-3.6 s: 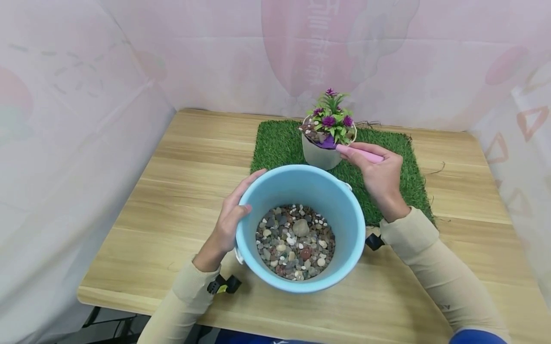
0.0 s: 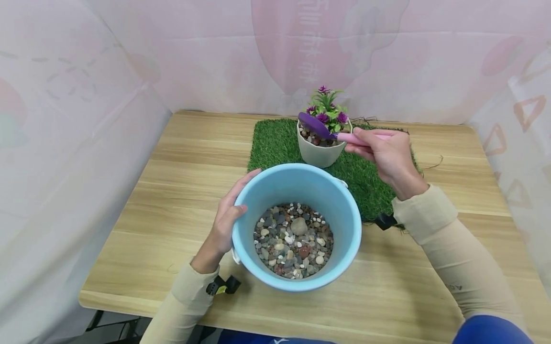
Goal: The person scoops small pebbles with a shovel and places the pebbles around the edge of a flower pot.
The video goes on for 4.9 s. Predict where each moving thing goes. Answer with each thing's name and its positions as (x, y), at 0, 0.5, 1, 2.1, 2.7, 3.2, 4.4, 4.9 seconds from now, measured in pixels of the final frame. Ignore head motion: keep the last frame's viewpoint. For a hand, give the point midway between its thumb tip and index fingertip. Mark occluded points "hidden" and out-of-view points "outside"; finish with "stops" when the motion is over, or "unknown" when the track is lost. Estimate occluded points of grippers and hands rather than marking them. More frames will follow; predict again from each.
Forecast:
purple shovel with pink handle: (338, 137) (336, 138) (337, 138) (345, 141) (342, 146) (349, 154) (403, 174) (432, 179)
right hand: (344, 132) (341, 133) (343, 133) (352, 138) (348, 147) (355, 154) (411, 180) (437, 184)

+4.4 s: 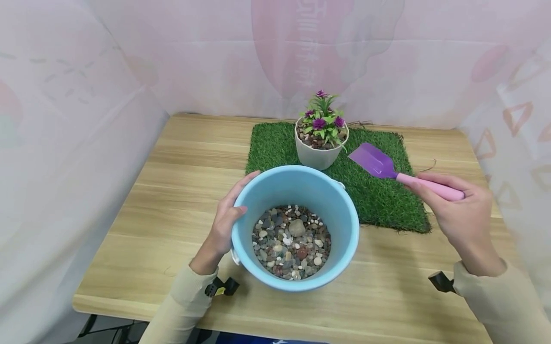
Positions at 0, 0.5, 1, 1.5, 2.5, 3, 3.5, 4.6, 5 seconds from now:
purple shovel with pink handle: (399, 177) (427, 182) (449, 188) (466, 195) (457, 206) stops
left hand: (243, 189) (244, 189) (244, 189) (243, 189) (243, 189) (243, 189) (242, 187) (233, 198) (230, 199)
right hand: (407, 183) (432, 187) (450, 191) (466, 196) (448, 212) (448, 212) (418, 187) (339, 216) (339, 212)

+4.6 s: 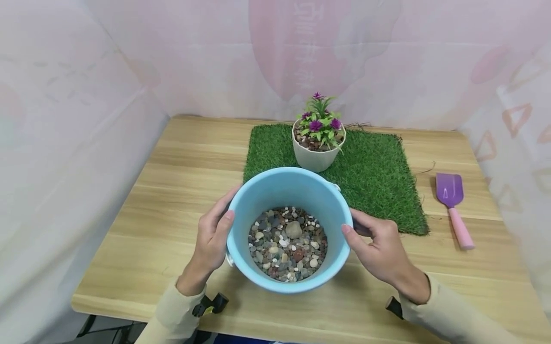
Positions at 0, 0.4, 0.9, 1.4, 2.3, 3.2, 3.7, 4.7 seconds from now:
light blue plastic bucket: (289, 232) (287, 231) (284, 230) (277, 230) (260, 229) (241, 228) (229, 228) (208, 226)
left hand: (228, 199) (225, 201) (222, 202) (216, 202) (198, 203) (178, 204) (167, 205) (145, 206)
right hand: (334, 218) (333, 213) (329, 210) (324, 208) (305, 207) (285, 204) (274, 203) (253, 199)

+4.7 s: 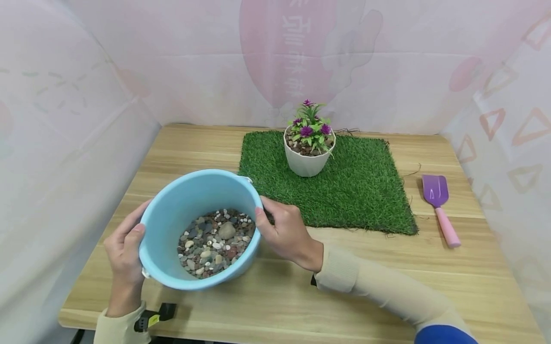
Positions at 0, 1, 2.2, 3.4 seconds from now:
light blue plastic bucket: (202, 231) (177, 228) (168, 204) (173, 180)
left hand: (138, 213) (108, 220) (99, 194) (113, 164)
right hand: (247, 203) (219, 193) (206, 173) (213, 163)

